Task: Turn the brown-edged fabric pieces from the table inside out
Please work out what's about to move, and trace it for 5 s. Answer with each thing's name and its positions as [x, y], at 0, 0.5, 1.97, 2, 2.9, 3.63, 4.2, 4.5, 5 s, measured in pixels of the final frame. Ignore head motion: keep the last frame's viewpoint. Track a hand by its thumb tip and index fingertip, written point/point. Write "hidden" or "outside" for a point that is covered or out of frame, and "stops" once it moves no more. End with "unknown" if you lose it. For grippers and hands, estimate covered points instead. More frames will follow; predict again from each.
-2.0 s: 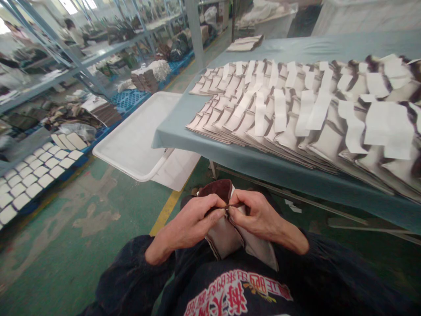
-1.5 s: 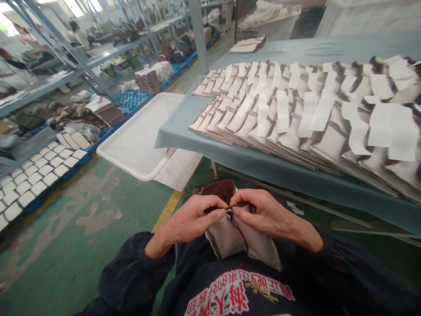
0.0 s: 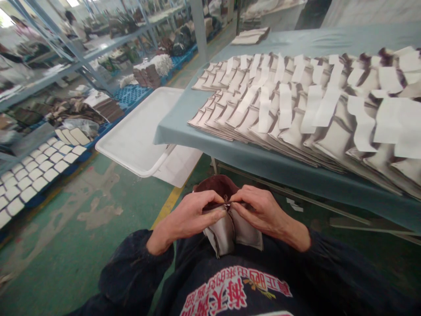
left hand: [223, 210]/[224, 209] [227, 218]/[222, 225] [226, 208]/[228, 209] [226, 208]/[228, 209] [220, 197]/[220, 202] [224, 199]/[224, 203] [221, 197]/[226, 200] [223, 200]/[227, 203] [227, 203]/[228, 208]
right hand: [233, 203]/[231, 207] [237, 215]/[235, 221] [238, 197]/[236, 204] [238, 198]/[235, 203] [230, 201]/[231, 203] [234, 196]/[231, 196] [235, 193]/[230, 197] [234, 195]/[231, 200] [234, 199]/[239, 207]

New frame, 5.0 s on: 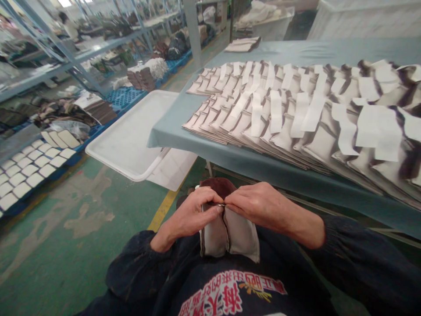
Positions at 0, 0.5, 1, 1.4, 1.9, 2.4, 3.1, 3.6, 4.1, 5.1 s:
left hand: [221, 206]/[222, 212] [222, 211]/[223, 216] [229, 227]/[228, 232] [225, 218]/[222, 225] [223, 217]/[223, 222] [221, 212]/[223, 214] [220, 214]/[220, 215] [225, 218]/[220, 225] [217, 219]/[210, 228] [212, 219]/[213, 208]
right hand: [228, 202]/[233, 210] [232, 205]/[236, 214] [243, 197]/[236, 199] [233, 215]/[230, 215] [239, 210]/[233, 213] [237, 205]/[229, 207] [227, 209]/[229, 216] [230, 211]/[230, 216] [224, 215]/[228, 224] [222, 222]/[234, 217]

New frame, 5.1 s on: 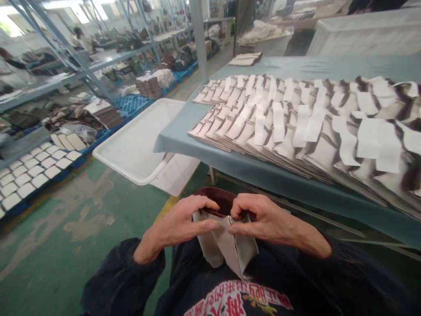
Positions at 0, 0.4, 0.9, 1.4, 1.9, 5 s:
white fabric strip: [243, 119] [243, 119] [243, 119] [243, 119] [243, 119] [236, 107]
left hand: [217, 224]/[218, 214] [227, 228]/[224, 230] [223, 227]/[221, 230] [214, 216]/[216, 221] [216, 216]/[217, 222] unknown
right hand: [227, 228]/[238, 223] [224, 233]/[233, 227] [224, 227]/[227, 226] [226, 212]/[225, 212] [222, 218]/[224, 214] [240, 100]/[249, 103]

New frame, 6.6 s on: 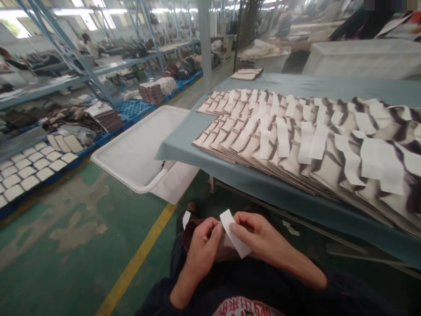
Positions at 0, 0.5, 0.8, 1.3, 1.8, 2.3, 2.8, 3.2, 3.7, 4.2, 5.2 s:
brown-edged beige fabric pouch: [216, 243] [221, 251] [222, 256] [228, 263] [230, 252] [232, 255] [228, 258] [226, 255] [227, 261] [222, 248] [224, 249]
white fabric strip: [236, 235] [240, 254] [242, 255] [240, 252] [247, 255] [248, 257] [242, 251] [242, 249] [246, 262] [234, 246] [235, 246]
left hand: [223, 223]/[222, 236] [228, 229]/[226, 239] [231, 234]/[228, 244] [233, 235]/[233, 243] [232, 231]/[227, 228] [231, 230]/[231, 240] [225, 228]/[225, 242] [218, 230]/[221, 232] [229, 246]/[224, 252] [225, 235]/[226, 241] [227, 235]/[228, 240]
right hand: [228, 227]/[240, 236] [234, 249]/[244, 259] [234, 245]/[249, 258] [233, 238]/[233, 239] [237, 226]/[244, 237] [232, 232]/[237, 241] [230, 229]/[234, 241] [233, 231]/[236, 241] [233, 235]/[236, 247] [231, 241]/[237, 251] [230, 237]/[240, 247]

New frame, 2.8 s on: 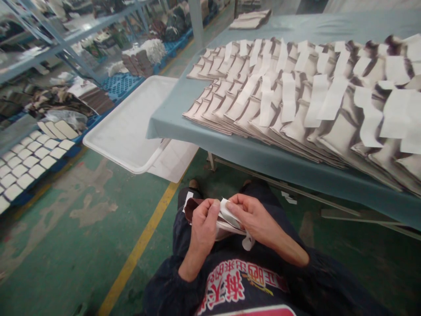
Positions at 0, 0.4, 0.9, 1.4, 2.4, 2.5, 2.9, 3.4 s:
brown-edged beige fabric pouch: [221, 228] [219, 226] [221, 230] [216, 220] stops
white fabric strip: [236, 221] [235, 220] [239, 231] [227, 217] stops
left hand: [218, 202]/[219, 214] [211, 204]/[215, 205] [222, 217]/[219, 223] [217, 208]/[220, 213] [220, 207]/[222, 212] [220, 207]/[222, 213] [219, 208]/[220, 214] [215, 208]/[218, 213]
right hand: [223, 202]/[228, 212] [225, 203]/[229, 213] [226, 208]/[230, 217] [224, 213]/[230, 221] [224, 209]/[234, 217] [223, 209]/[234, 217] stops

